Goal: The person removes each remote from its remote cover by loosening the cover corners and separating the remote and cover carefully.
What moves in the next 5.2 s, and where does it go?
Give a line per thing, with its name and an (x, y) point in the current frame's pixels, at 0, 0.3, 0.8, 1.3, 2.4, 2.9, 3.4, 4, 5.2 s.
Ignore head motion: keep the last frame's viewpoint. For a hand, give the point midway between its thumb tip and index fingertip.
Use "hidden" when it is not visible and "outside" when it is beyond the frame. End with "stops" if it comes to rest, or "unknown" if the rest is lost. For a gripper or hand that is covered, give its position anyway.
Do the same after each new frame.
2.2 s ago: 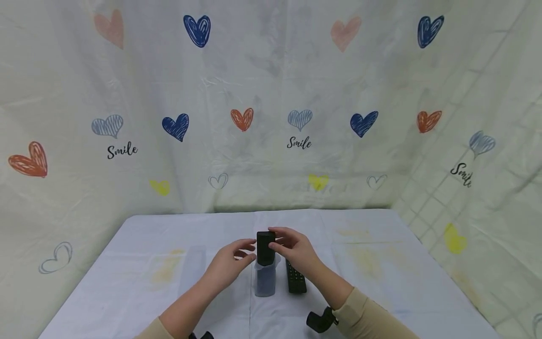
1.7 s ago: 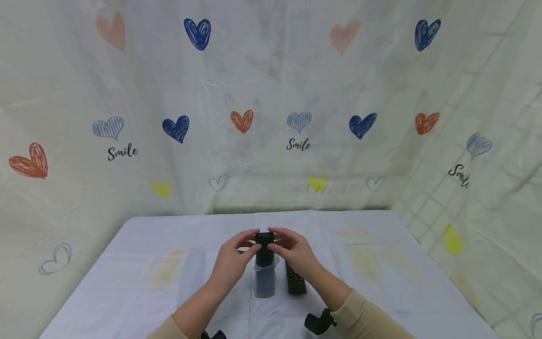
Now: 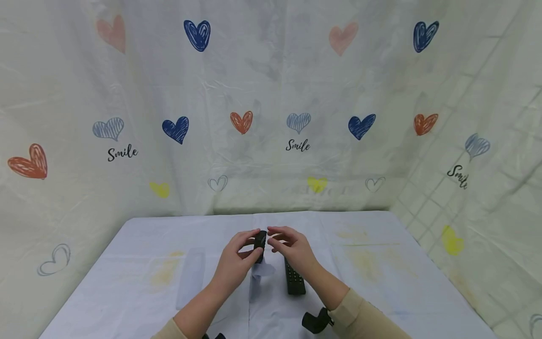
black remote with white label: (258, 261) (256, 261) (256, 258) (259, 259) (265, 247) (268, 246) (272, 237) (279, 234) (279, 231)
translucent remote cover: (258, 280) (254, 277) (256, 273) (259, 274) (262, 262) (263, 263) (265, 254) (261, 261) (257, 270)
left hand: (269, 240) (265, 239) (260, 235) (261, 236) (260, 259) (261, 261) (262, 261) (257, 270) (259, 259)
right hand: (275, 236) (273, 237) (269, 236) (269, 238) (278, 223) (283, 218) (290, 210) (302, 207) (305, 205)

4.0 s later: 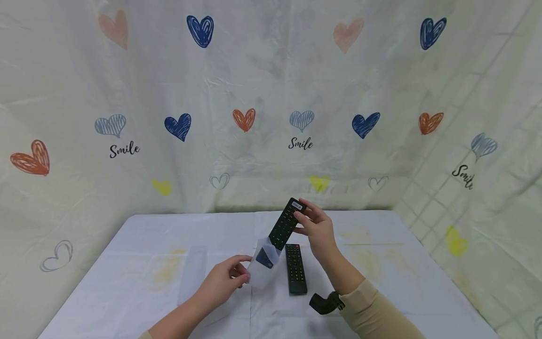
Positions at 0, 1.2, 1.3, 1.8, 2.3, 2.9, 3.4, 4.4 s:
black remote with white label: (281, 233) (282, 230) (283, 230) (285, 227) (289, 225) (285, 229) (281, 234) (276, 243)
translucent remote cover: (263, 260) (259, 269) (259, 270) (257, 272) (252, 278) (247, 297) (214, 275) (167, 273)
left hand: (259, 269) (262, 258) (262, 258) (259, 259) (255, 263) (250, 282) (214, 262) (165, 265)
right hand: (305, 206) (308, 205) (309, 205) (311, 204) (318, 201) (312, 203) (306, 208) (298, 215)

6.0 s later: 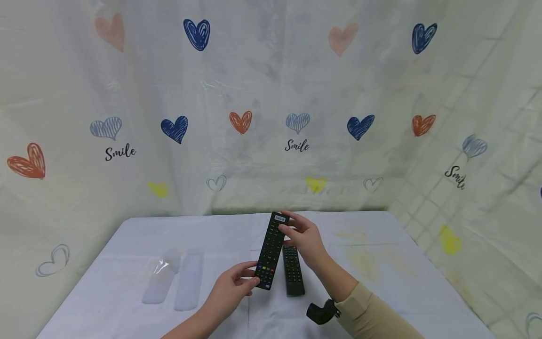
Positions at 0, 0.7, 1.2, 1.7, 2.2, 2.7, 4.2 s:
black remote with white label: (271, 250) (270, 250) (266, 248) (271, 271) (272, 276) (268, 275) (251, 266)
left hand: (266, 272) (257, 263) (245, 248) (255, 253) (258, 255) (256, 239) (251, 255)
right hand: (287, 220) (293, 223) (295, 237) (281, 253) (275, 264) (272, 262) (265, 256)

